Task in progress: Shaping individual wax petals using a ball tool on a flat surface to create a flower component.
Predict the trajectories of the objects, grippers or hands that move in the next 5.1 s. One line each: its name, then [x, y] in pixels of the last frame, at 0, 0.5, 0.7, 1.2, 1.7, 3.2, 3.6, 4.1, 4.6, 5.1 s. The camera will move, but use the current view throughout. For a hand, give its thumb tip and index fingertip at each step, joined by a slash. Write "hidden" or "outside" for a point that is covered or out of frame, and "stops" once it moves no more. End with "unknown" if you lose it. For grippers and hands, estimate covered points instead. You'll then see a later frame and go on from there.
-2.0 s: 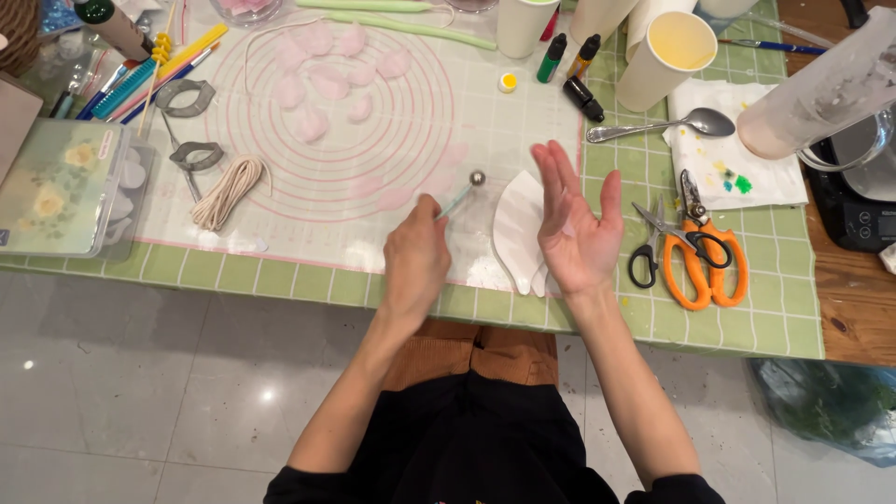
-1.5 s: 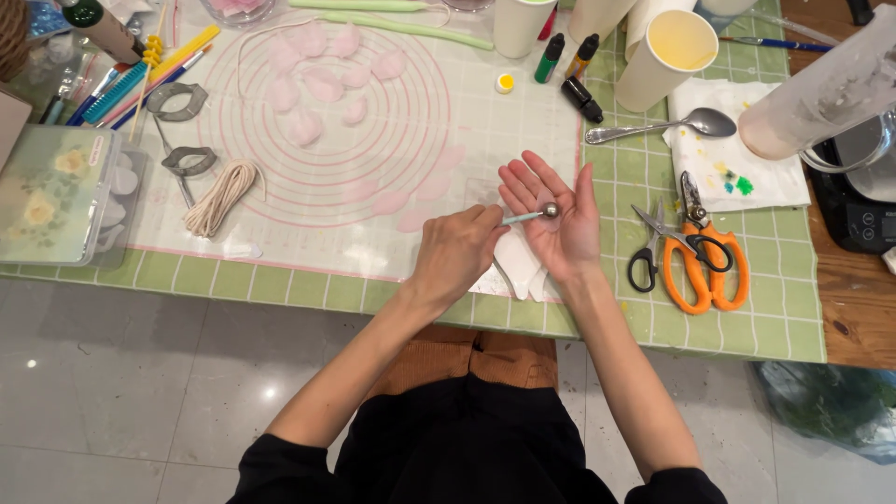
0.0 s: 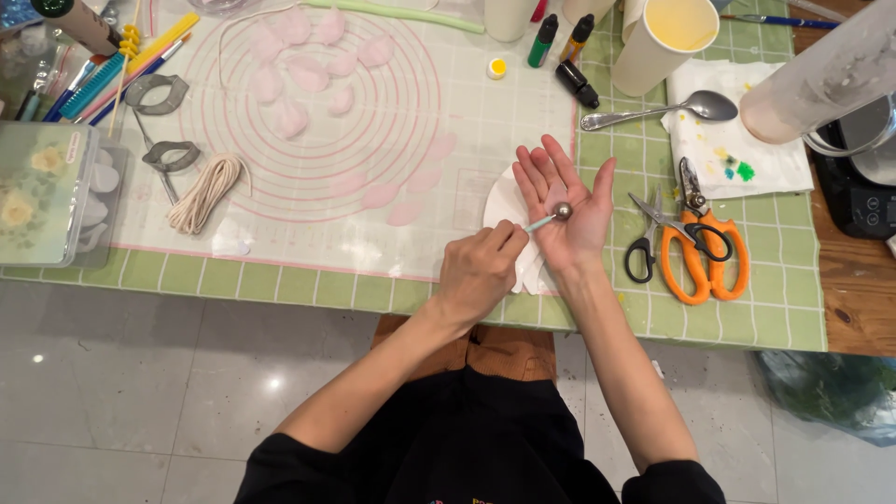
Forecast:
teal metal ball tool: [512, 235] [510, 224] [511, 222] [508, 213] [510, 216] [506, 251] [486, 228] [447, 223] [457, 253] [457, 253]
pink wax petal: [559, 204] [557, 208] [555, 209] [555, 202] [556, 207] [558, 213] [530, 184] [543, 170] [526, 166] [519, 118]
left hand: [508, 241]/[515, 234] [513, 232]/[513, 229] [513, 230]/[517, 223] [517, 212]/[506, 213] [517, 217]/[509, 213] [515, 253]/[509, 252] [489, 231]/[486, 230] [447, 236]/[448, 226] [524, 155]/[514, 152] [517, 115]/[518, 95]
right hand: [618, 157]/[544, 139] [625, 161]/[541, 143] [620, 161]/[543, 141] [547, 187]/[542, 136] [595, 164]/[549, 140] [614, 155]/[547, 139] [575, 156]/[524, 145] [565, 157]/[533, 145] [552, 142]/[532, 110] [540, 130]/[526, 131]

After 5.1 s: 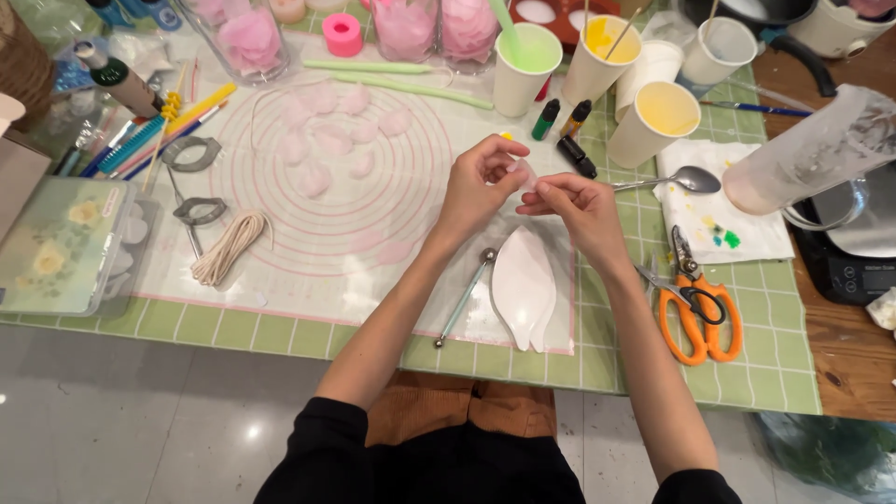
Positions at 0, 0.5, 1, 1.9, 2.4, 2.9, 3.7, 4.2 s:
pink wax petal: [525, 175] [523, 189] [520, 180] [524, 188] [523, 180] [528, 187] [533, 183] [532, 194]
left hand: [524, 172]/[525, 156] [524, 186]/[531, 160] [533, 184]/[531, 161] [527, 188]/[539, 156] [524, 179]/[525, 149] [524, 174]/[525, 177] [525, 169]/[538, 155] [526, 176]/[535, 171]
right hand: [544, 186]/[530, 186] [542, 192]/[531, 192] [542, 185]/[530, 186] [537, 191]/[532, 189] [561, 180]/[561, 179] [543, 190]/[534, 185] [549, 192]/[534, 195] [538, 193]/[527, 189]

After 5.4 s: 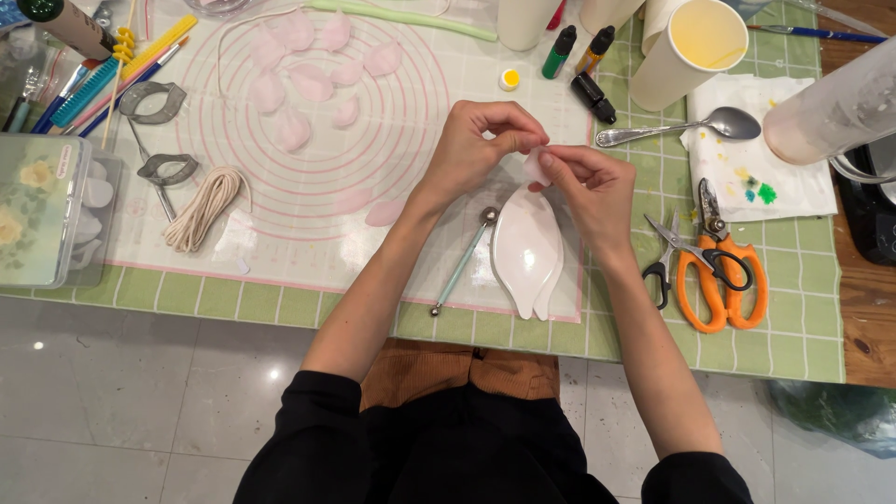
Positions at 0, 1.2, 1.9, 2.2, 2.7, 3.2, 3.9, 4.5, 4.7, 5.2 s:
pink wax petal: [538, 165] [533, 145] [370, 89] stops
pink wax petal: [353, 199] [353, 199] [353, 199] [351, 198] [349, 196] [346, 194] [344, 193] [392, 200] [509, 247] [539, 263]
white silicone petal mold: [528, 249] [528, 249] [528, 249] [528, 249] [528, 249] [525, 240] [526, 235] [540, 220] [546, 222] [547, 220]
left hand: [533, 138]/[539, 137] [528, 138]/[521, 136] [362, 107]/[366, 93] [355, 169]/[366, 167] [343, 188]/[352, 178] [341, 187]/[354, 178] [344, 179]/[357, 173] [395, 176]/[398, 163] [516, 240]/[515, 233] [534, 246]/[538, 239]
right hand: [547, 160]/[543, 148] [549, 153]/[545, 140] [560, 137]/[551, 126] [562, 135]/[553, 124] [553, 143]/[543, 133] [515, 317]/[522, 265] [540, 283]/[527, 260] [625, 190]/[593, 201] [616, 192]/[585, 206] [611, 205]/[584, 213]

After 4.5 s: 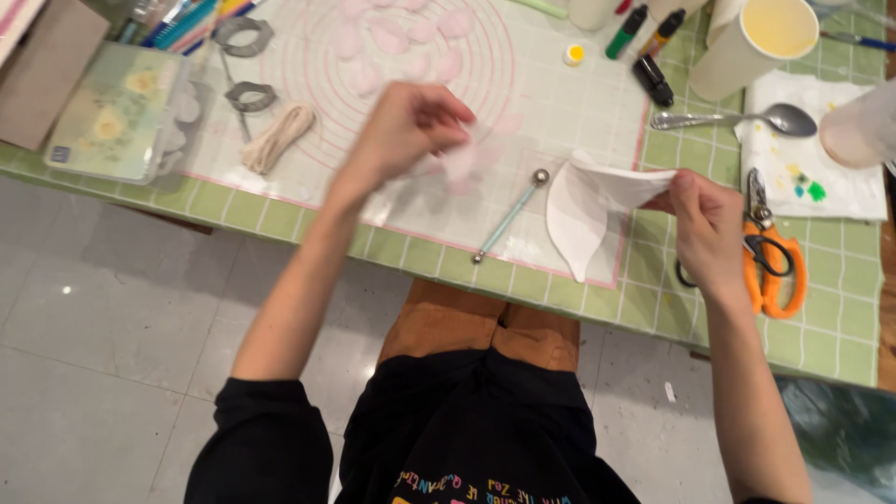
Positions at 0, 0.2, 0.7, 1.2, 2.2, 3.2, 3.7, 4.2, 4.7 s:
pink wax petal: [456, 158] [558, 218] [584, 237] [585, 242] hidden hidden hidden hidden hidden
left hand: [462, 136]/[467, 124] [565, 213]/[565, 206] [581, 223]/[585, 216] [577, 230]/[579, 221] [540, 236]/[560, 218] [582, 282]/[587, 267] [583, 288]/[598, 236] [569, 247]/[584, 238] [598, 277]/[592, 224]
right hand: [680, 171]/[644, 184] [671, 172]/[636, 187] [664, 185]/[634, 195] [657, 195]/[629, 197] [596, 263]/[589, 238] [585, 308]/[584, 253] [597, 262]/[592, 245] [589, 271]/[596, 232] [604, 241]/[594, 231]

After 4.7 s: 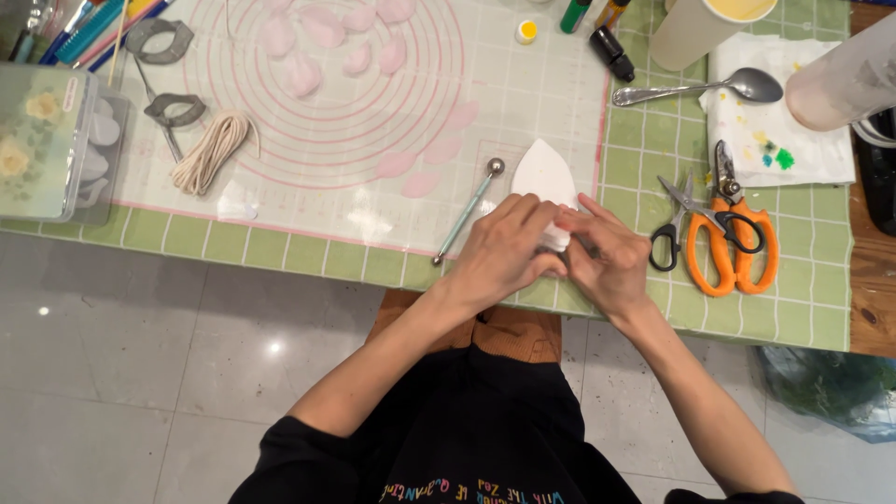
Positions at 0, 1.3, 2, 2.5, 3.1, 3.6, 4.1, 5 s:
left hand: [566, 271]/[555, 216] [518, 232]/[542, 213] [521, 231]/[530, 221] [518, 229]/[530, 221] [514, 222]/[525, 218] stops

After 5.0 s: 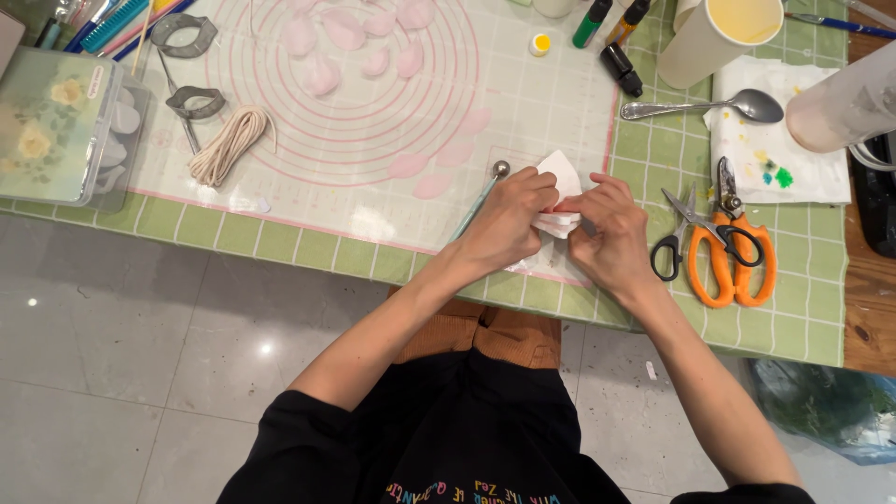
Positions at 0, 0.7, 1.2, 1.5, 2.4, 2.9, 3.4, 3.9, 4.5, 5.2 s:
pink wax petal: hidden hidden hidden hidden hidden [556, 225] [556, 225] [556, 225] [583, 226] [619, 228]
white silicone petal mold: [560, 193] [559, 190] [552, 189] [562, 190] [565, 197] [565, 201] [569, 194] [578, 202] [572, 194] [576, 215]
left hand: [528, 218]/[540, 214] [531, 220]/[546, 209] [524, 217]/[533, 211] [529, 217]/[543, 213] [568, 247]/[566, 203] [563, 180]/[550, 181] [574, 250]/[584, 232] [567, 206]/[578, 203] [564, 257]/[565, 242] [612, 242]/[612, 232]
right hand: [581, 224]/[561, 207] [580, 221]/[565, 207] [572, 225]/[560, 207] [568, 230]/[566, 206] [573, 238]/[567, 218] [567, 259]/[565, 253] [582, 256]/[564, 252] [573, 260]/[566, 250] [575, 263]/[567, 252] [696, 221]/[636, 195]

